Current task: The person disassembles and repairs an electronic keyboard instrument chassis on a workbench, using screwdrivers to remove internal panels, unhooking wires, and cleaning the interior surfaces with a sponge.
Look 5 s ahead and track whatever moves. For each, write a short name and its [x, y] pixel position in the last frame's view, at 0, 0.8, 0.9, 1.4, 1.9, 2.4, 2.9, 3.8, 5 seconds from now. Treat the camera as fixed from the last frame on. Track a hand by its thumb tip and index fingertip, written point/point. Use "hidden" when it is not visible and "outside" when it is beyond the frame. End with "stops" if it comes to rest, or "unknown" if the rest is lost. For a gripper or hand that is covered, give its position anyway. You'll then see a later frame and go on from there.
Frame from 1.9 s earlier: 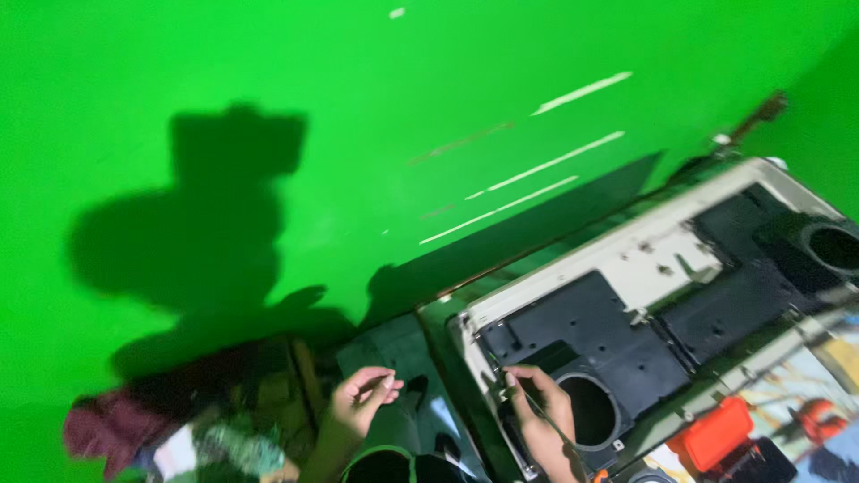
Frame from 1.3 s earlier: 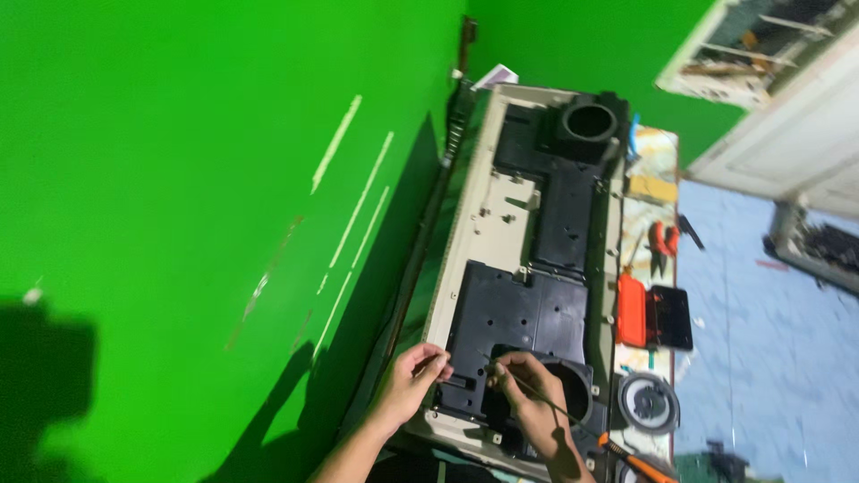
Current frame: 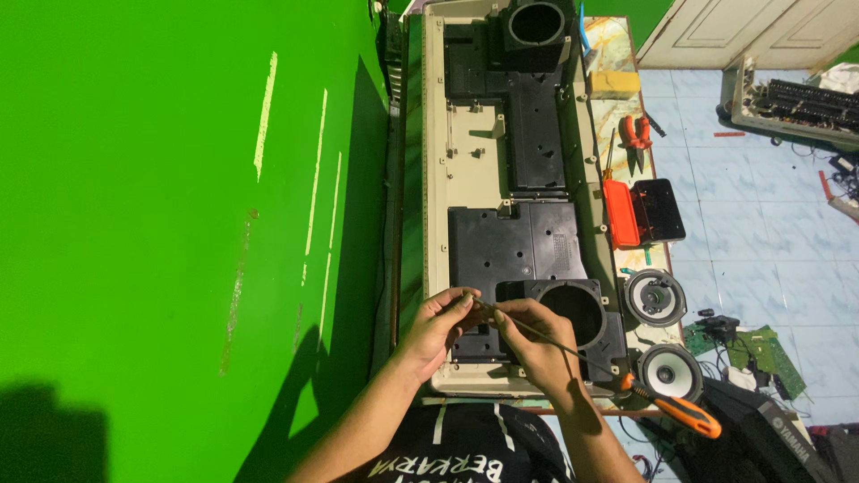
long screwdriver with orange and black handle: [608, 373] [597, 373] [597, 374] [600, 371] [601, 362] [601, 360] [601, 362] [560, 280] [506, 258]
small metal screw: hidden hidden hidden [469, 299] [467, 301] [466, 300] [466, 298] [469, 245] hidden
left hand: [468, 299]/[478, 296] [461, 300]/[471, 302] [461, 299]/[471, 301] [444, 286]/[458, 290] [459, 296]/[467, 292] [460, 296]/[467, 292] [456, 292]/[466, 290] [435, 252]/[441, 231] [441, 259]/[444, 230]
right hand: [499, 317]/[496, 310] [489, 319]/[487, 310] [489, 319]/[486, 310] [493, 317]/[491, 313] [493, 314]/[491, 312] [494, 314]/[490, 312] [494, 313]/[491, 310] [485, 256]/[487, 250] [459, 245]/[461, 239]

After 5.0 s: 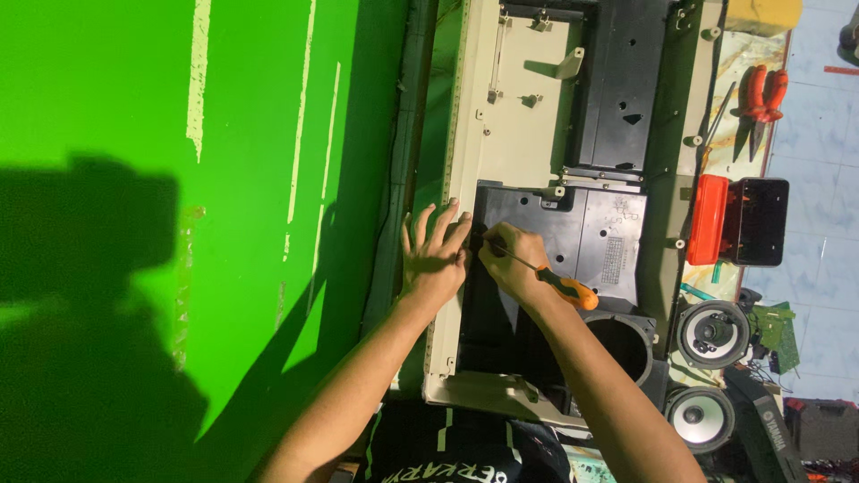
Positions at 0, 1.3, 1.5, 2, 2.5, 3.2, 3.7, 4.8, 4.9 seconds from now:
long screwdriver with orange and black handle: [544, 274] [529, 226] [522, 241] [517, 253] [511, 247] [504, 260] [517, 251] [509, 253] [507, 252]
left hand: [458, 252]/[468, 218] [451, 253]/[467, 219] [457, 247]/[467, 217] [512, 274]/[529, 236] [507, 259]/[507, 231] [498, 261]/[497, 240] [504, 258]/[511, 232] [496, 264]/[508, 239] [506, 265]/[502, 238]
right hand: [485, 245]/[489, 235] [479, 237]/[480, 233] [481, 240]/[481, 233] [486, 255]/[479, 243] [551, 250]/[541, 215] [513, 283]/[507, 244] [522, 277]/[521, 238] [517, 273]/[506, 232] [510, 271]/[507, 233]

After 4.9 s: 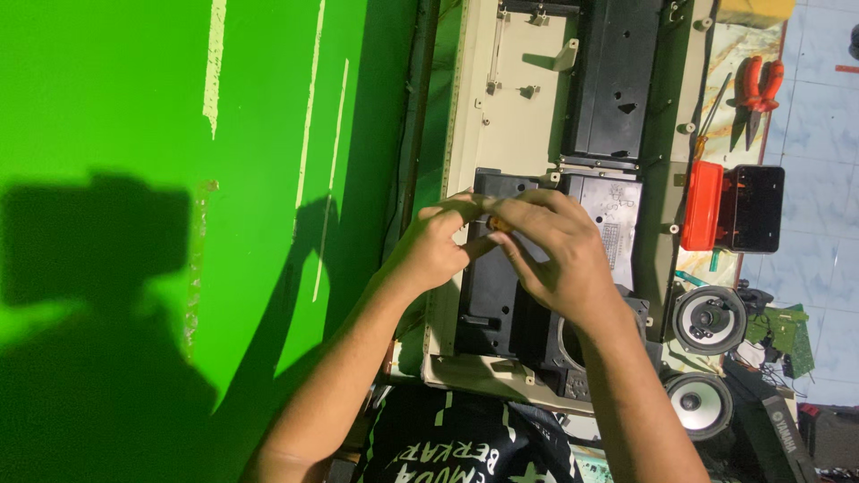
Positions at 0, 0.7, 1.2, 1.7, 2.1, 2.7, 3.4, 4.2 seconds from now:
left hand: [496, 239]/[493, 213] [491, 228]/[495, 217] [479, 231]/[488, 221] [483, 223]/[482, 212] [485, 223]/[488, 210] [489, 245]/[501, 233] [479, 235]/[494, 215] [501, 226]/[505, 213]
right hand: [496, 238]/[491, 199] [498, 237]/[492, 203] [513, 239]/[489, 197] [505, 235]/[499, 198] [509, 233]/[505, 201] [495, 247]/[490, 211] [494, 239]/[485, 210] [507, 226]/[511, 201]

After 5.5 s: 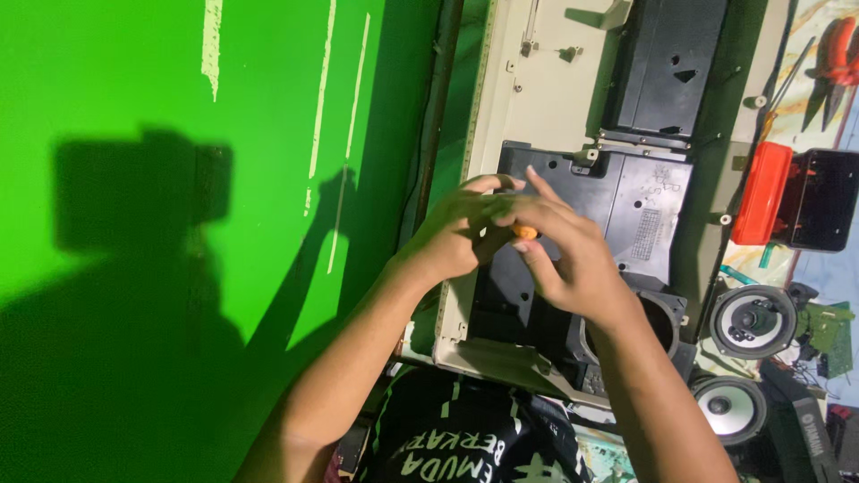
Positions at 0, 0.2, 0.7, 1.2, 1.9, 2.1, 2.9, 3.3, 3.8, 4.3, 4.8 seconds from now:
long screwdriver with orange and black handle: [522, 231] [519, 226] [504, 233] [504, 245] [532, 209] [535, 214] [505, 211] [506, 211] [511, 208] [514, 207] [523, 206]
left hand: [525, 231]/[526, 215] [515, 220]/[510, 193] [505, 235]/[513, 206] [511, 246]/[517, 220] [521, 215]/[535, 193] [529, 221]/[538, 201] [507, 214]/[517, 198] [516, 215]/[523, 198] [508, 210]/[525, 196] [516, 216]/[521, 203] [528, 214]/[533, 204]
right hand: [518, 239]/[504, 217] [504, 230]/[504, 215] [509, 233]/[499, 215] [502, 248]/[486, 232] [531, 219]/[534, 193] [532, 214]/[540, 184] [505, 220]/[503, 185] [507, 207]/[495, 191] [521, 238]/[507, 186] [524, 211]/[519, 189] [525, 215]/[528, 179]

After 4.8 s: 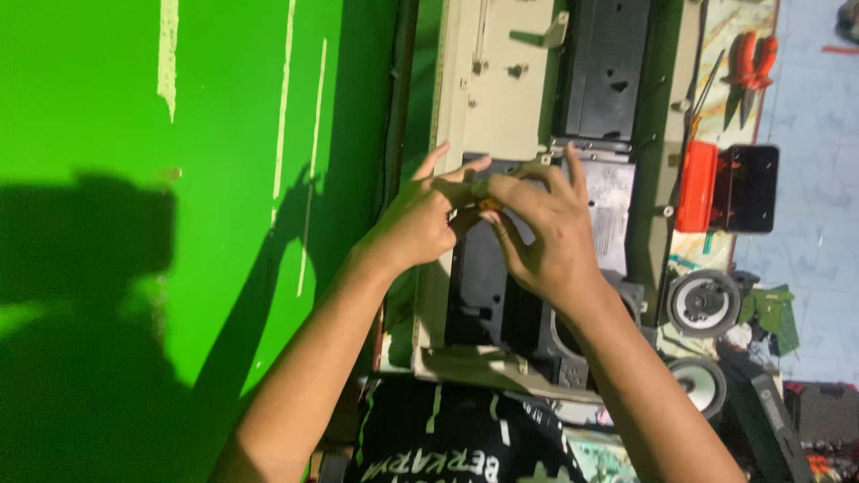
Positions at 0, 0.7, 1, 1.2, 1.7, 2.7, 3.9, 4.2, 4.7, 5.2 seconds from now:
long screwdriver with orange and black handle: [486, 204] [492, 211] [472, 201] [438, 205] [459, 267] outside outside outside outside outside
left hand: [492, 212]/[496, 202] [485, 220]/[495, 210] [469, 211]/[481, 197] [462, 216]/[464, 207] [482, 298]/[486, 287] outside outside outside outside outside
right hand: [488, 211]/[487, 176] [498, 222]/[499, 193] [488, 235]/[510, 177] [528, 211]/[530, 195] [571, 319]/[583, 319] outside outside outside outside outside

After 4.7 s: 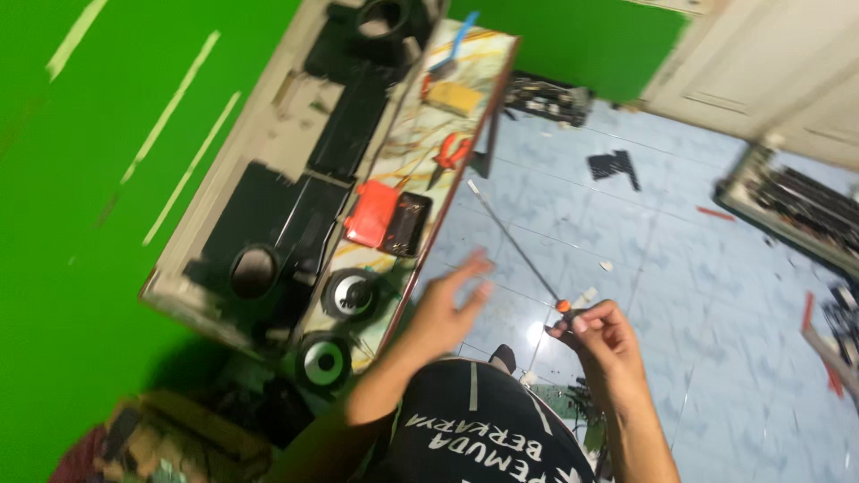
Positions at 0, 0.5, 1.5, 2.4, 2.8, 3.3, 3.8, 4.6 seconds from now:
long screwdriver with orange and black handle: [540, 278] [443, 193] [321, 173] [367, 228] [363, 225] [361, 222] [371, 212] [367, 212]
left hand: [494, 285]/[492, 257] [433, 223]/[437, 210] [326, 183]/[337, 160] [396, 244]/[377, 249] [386, 245]/[378, 247] [381, 233]/[375, 243] [382, 216]/[386, 226] [381, 217]/[388, 227]
right hand: [577, 321]/[582, 322] [469, 260]/[475, 257] [377, 163]/[381, 160] [415, 202]/[418, 204] [413, 199]/[404, 200] [415, 200]/[416, 202] [410, 217]/[414, 216] [404, 221]/[399, 222]

